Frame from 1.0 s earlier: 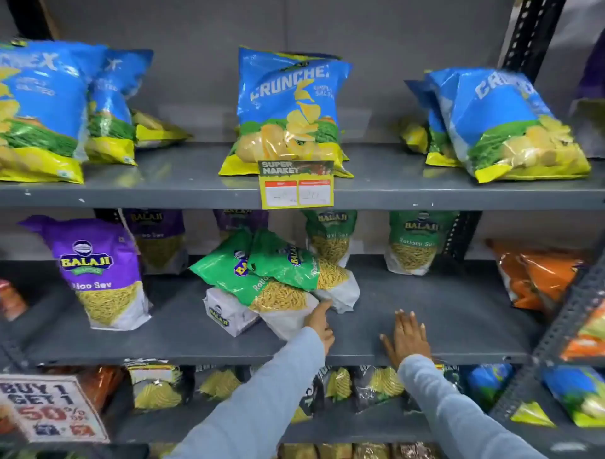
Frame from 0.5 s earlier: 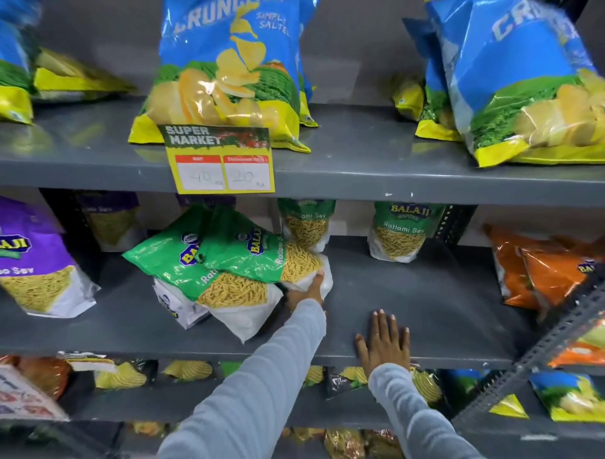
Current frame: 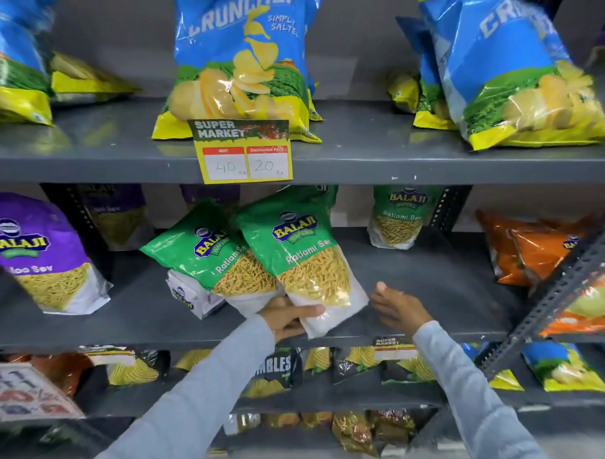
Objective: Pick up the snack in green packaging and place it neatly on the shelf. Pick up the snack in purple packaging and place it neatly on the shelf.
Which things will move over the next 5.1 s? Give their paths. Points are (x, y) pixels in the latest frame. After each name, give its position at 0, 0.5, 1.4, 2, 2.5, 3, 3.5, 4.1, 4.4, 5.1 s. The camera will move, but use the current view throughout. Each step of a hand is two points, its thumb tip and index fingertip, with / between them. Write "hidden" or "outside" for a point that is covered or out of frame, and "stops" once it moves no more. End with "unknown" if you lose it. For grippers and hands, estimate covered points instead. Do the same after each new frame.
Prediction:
green Balaji Ratlami Sev packet: (302, 257) (327, 286) (447, 252) stops
green Balaji Ratlami Sev packet: (217, 260) (217, 260) (217, 260) (217, 260) (226, 260) (277, 272) (320, 254) (334, 251) stops
purple Balaji Aloo Sev packet: (197, 292) (197, 292) (197, 292) (197, 292) (197, 292) (197, 292) (197, 292) (197, 292) (197, 292) (236, 290)
left hand: (323, 311)/(316, 299) (301, 357)/(303, 340) (415, 299)/(409, 274) (307, 315)/(283, 285) (271, 291)/(256, 296) (284, 347)/(271, 333) (311, 326)/(300, 304) (326, 315)/(309, 284) (269, 283)/(264, 266) (219, 295)/(200, 294)
right hand: (375, 291)/(369, 293) (349, 359)/(352, 349) (439, 307)/(456, 287) (336, 338)/(341, 312) (316, 336)/(319, 308) (304, 338)/(312, 318) (330, 324)/(343, 301) (339, 309)/(358, 279) (319, 341)/(327, 323) (262, 319)/(275, 337)

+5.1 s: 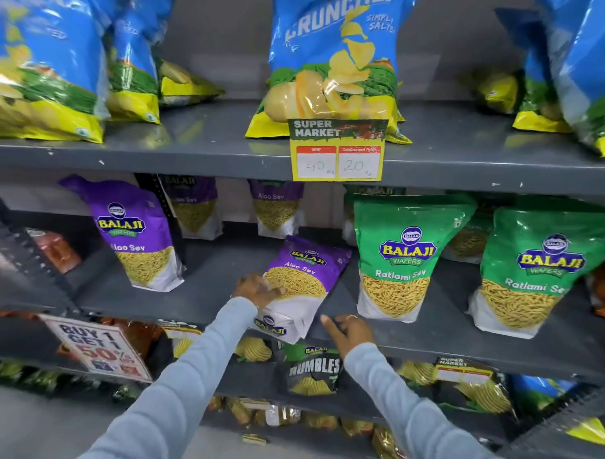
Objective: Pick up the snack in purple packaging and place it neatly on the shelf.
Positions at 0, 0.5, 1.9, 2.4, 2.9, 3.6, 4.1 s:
green Balaji Ratlami Sev packet: (404, 259) (404, 259) (404, 259) (404, 259) (392, 262) (377, 257) (377, 257)
purple Balaji Aloo Sev packet: (299, 287) (288, 289) (251, 243) stops
left hand: (282, 289)/(264, 286) (271, 332)/(264, 327) (240, 301)/(232, 278) (264, 308)/(245, 283) (366, 314)/(353, 289) (359, 316)/(331, 289) (357, 317)/(331, 290)
right hand: (323, 318)/(333, 338) (294, 339)/(303, 323) (273, 296)/(287, 268) (339, 335)/(343, 327) (382, 316)/(408, 295) (464, 331)/(553, 339) (465, 317)/(525, 314)

